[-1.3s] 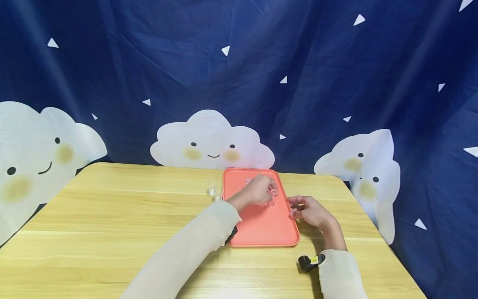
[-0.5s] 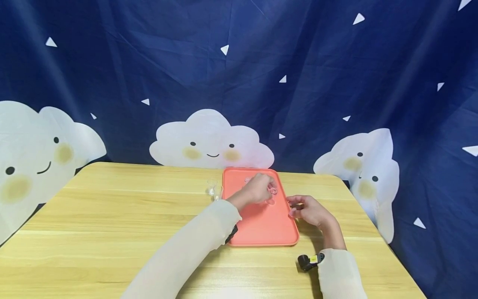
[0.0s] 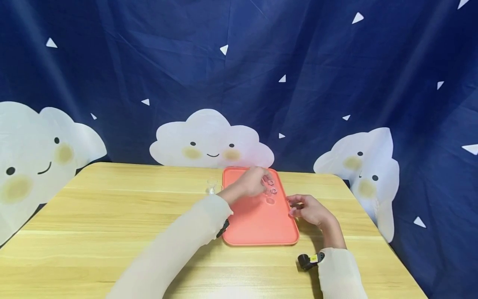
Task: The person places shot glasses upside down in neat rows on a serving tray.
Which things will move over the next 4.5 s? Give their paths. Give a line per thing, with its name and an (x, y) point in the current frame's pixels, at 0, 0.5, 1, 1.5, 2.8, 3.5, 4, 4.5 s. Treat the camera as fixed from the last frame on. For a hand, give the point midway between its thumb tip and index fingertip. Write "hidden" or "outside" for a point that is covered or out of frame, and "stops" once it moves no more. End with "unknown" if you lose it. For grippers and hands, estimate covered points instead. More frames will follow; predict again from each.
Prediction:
clear shot glass: (211, 188) (211, 188) (211, 188) (211, 188) (211, 188) (207, 178) (207, 166) (220, 164)
left hand: (267, 185) (250, 178) (228, 174) (215, 177) (210, 189) (207, 180) (207, 171) (219, 169)

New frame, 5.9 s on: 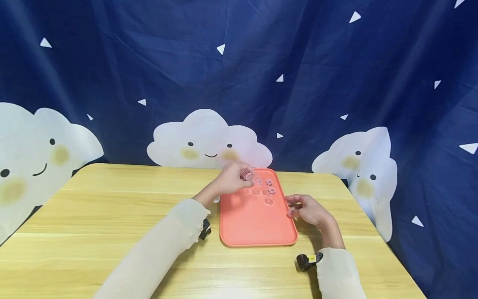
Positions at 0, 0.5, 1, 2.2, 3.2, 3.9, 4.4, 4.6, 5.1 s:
clear shot glass: (252, 178) (257, 185) (260, 193) stops
left hand: (252, 181) (259, 188) (261, 193) (259, 191) (232, 181) (218, 191) (217, 199) (216, 199) (218, 190)

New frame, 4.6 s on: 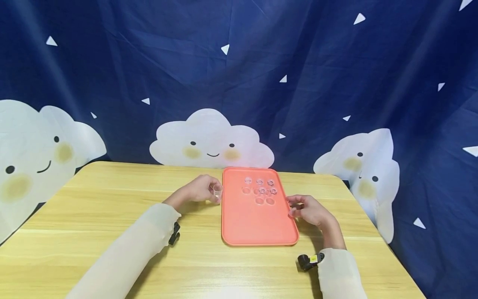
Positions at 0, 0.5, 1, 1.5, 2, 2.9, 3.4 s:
clear shot glass: (217, 194) (218, 187) (228, 181) (236, 180) (243, 182) (246, 192) (248, 195)
left hand: (218, 199) (220, 189) (227, 184) (236, 184) (242, 187) (246, 192) (248, 193)

